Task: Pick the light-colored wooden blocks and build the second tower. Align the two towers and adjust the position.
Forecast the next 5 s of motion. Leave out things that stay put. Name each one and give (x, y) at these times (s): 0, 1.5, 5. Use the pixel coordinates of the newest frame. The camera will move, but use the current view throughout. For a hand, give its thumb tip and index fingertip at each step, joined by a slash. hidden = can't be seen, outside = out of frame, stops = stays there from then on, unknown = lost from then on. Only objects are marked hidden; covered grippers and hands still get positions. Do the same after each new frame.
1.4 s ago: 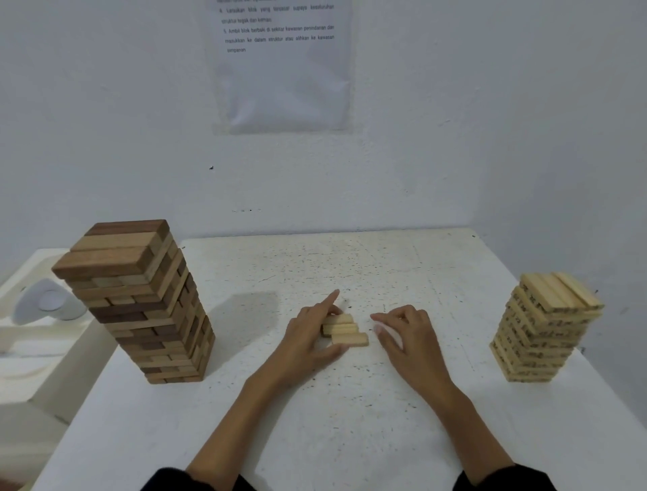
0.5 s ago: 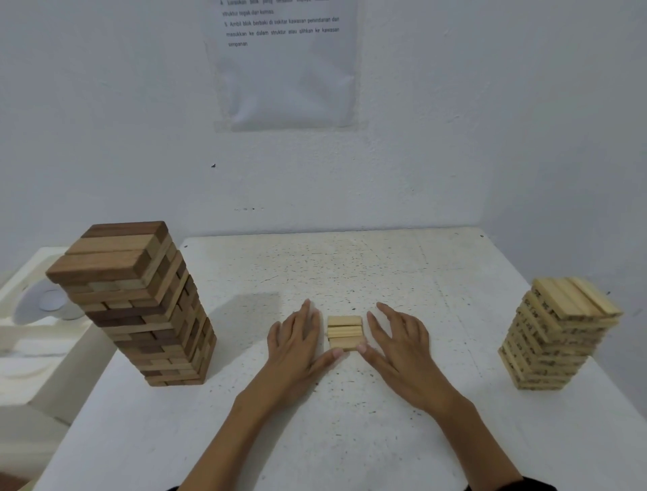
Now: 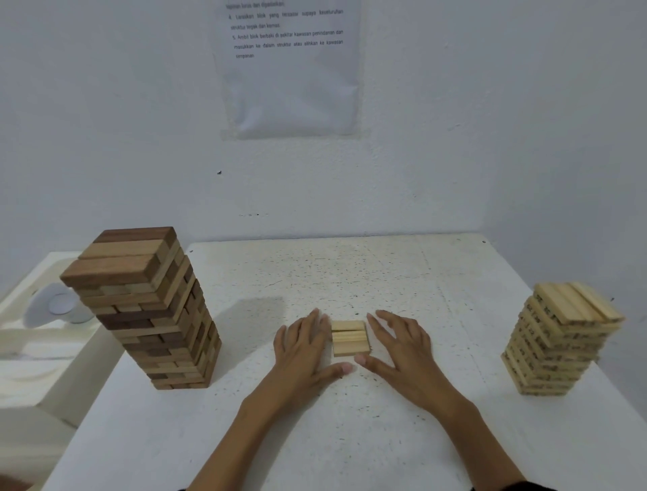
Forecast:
row of three light wooden blocks: (350, 338) (607, 275) (355, 274)
small light wooden numbered block tower: (559, 341) (559, 341) (354, 316)
left hand: (356, 365)/(330, 308) (603, 297)/(591, 263) (306, 307)/(326, 301)
right hand: (364, 358)/(364, 308) (629, 299)/(596, 245) (376, 319)/(372, 300)

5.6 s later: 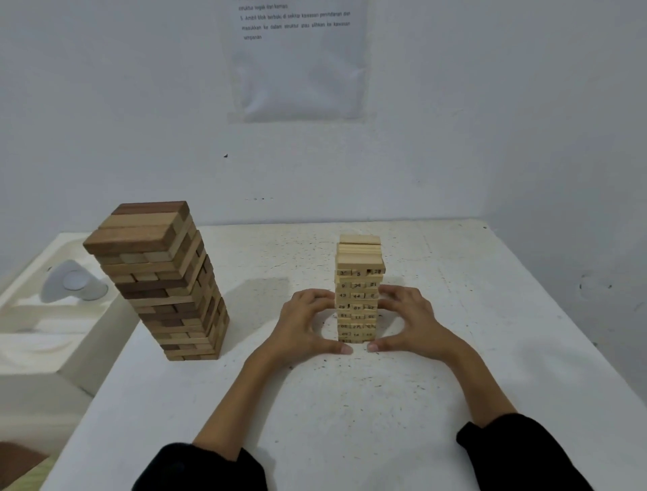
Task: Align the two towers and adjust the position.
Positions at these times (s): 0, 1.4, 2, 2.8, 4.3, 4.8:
left hand: (356, 350)/(349, 299) (360, 348)/(356, 301) (357, 346)/(351, 305) (358, 346)/(354, 308) (348, 350)/(345, 307) (345, 351)/(341, 312)
right hand: (366, 352)/(360, 301) (364, 356)/(362, 309) (365, 355)/(368, 312) (367, 346)/(365, 310) (369, 350)/(370, 310) (369, 351)/(370, 312)

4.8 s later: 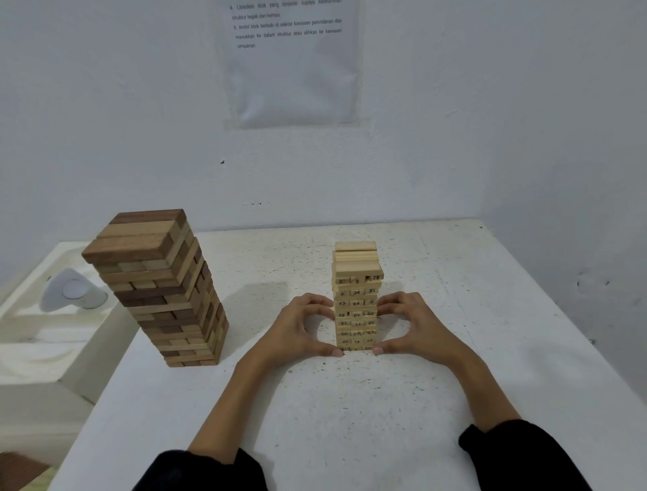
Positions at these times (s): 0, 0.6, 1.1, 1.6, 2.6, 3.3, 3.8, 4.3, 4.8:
left hand: (344, 353)/(339, 315) (342, 353)/(333, 310) (349, 350)/(341, 307) (352, 347)/(341, 303) (356, 339)/(347, 303) (358, 340)/(348, 297) (350, 332)/(341, 300) (354, 328)/(346, 298) (359, 330)/(348, 293)
right hand: (368, 353)/(368, 314) (368, 352)/(368, 316) (368, 348)/(367, 301) (372, 339)/(369, 297) (359, 344)/(365, 299) (361, 343)/(365, 297) (367, 330)/(366, 297) (359, 332)/(361, 295) (364, 332)/(362, 293)

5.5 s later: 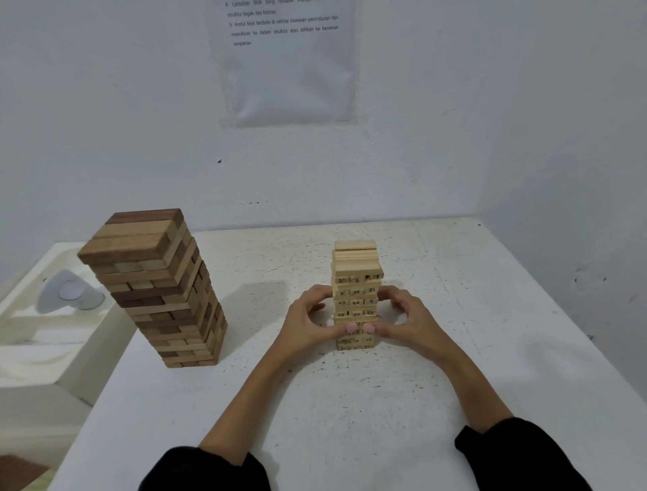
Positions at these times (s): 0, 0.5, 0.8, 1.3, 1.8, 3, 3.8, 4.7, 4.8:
left hand: (362, 323)/(349, 294) (353, 310)/(343, 284) (357, 311)/(344, 283) (358, 316)/(349, 285) (358, 320)/(350, 286) (358, 316)/(350, 285) (356, 317)/(348, 286) (365, 325)/(357, 287) (362, 318)/(352, 277)
right hand: (364, 328)/(363, 293) (368, 315)/(362, 285) (370, 315)/(361, 286) (368, 316)/(362, 287) (371, 316)/(364, 287) (373, 318)/(366, 287) (372, 318)/(365, 287) (366, 323)/(362, 289) (372, 314)/(364, 280)

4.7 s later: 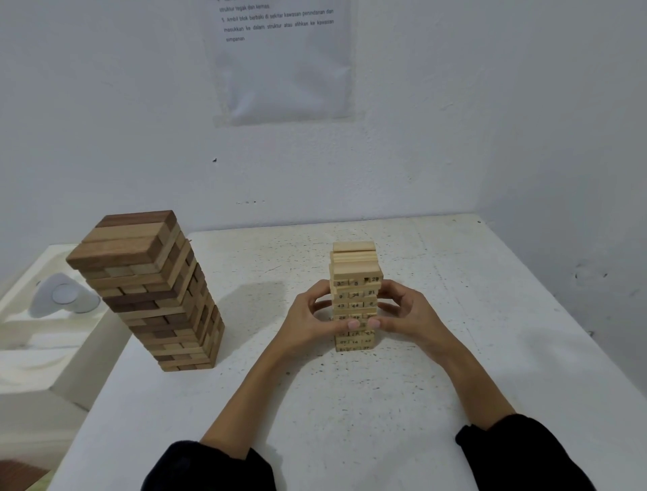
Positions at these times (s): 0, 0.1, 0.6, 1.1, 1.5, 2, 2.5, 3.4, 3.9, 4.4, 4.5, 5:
left hand: (363, 326)/(356, 288) (360, 319)/(350, 278) (305, 295)/(335, 282) (310, 293)/(340, 281) (314, 295)/(339, 281) (365, 338)/(328, 268) (360, 336)/(335, 278) (349, 339)/(333, 279) (350, 335)/(333, 278) (353, 329)/(333, 275) (358, 332)/(336, 274) (372, 337)/(355, 283)
right hand: (365, 324)/(361, 289) (370, 315)/(363, 280) (392, 296)/(355, 287) (388, 301)/(360, 288) (391, 300)/(354, 285) (361, 343)/(363, 288) (359, 335)/(363, 288) (362, 330)/(363, 290) (357, 329)/(359, 290) (355, 330)/(358, 289) (355, 331)/(358, 285) (357, 322)/(359, 284)

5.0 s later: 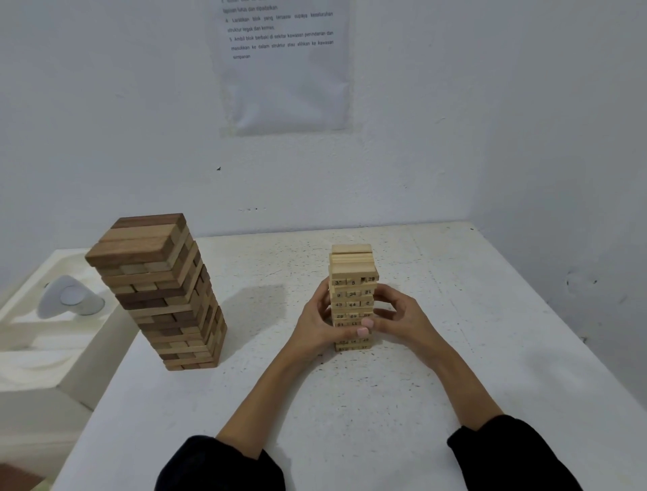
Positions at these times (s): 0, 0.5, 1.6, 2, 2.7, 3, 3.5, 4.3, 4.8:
left hand: (370, 336)/(353, 285) (360, 336)/(354, 287) (361, 320)/(344, 287) (363, 331)/(352, 289) (357, 321)/(348, 283) (357, 322)/(350, 286) (353, 301)/(338, 271) (309, 272)/(327, 260) unknown
right hand: (356, 320)/(358, 287) (358, 320)/(358, 289) (363, 316)/(360, 285) (358, 327)/(357, 289) (361, 313)/(360, 284) (359, 312)/(359, 286) (362, 303)/(361, 267) (401, 276)/(378, 253) (392, 280)/(361, 259)

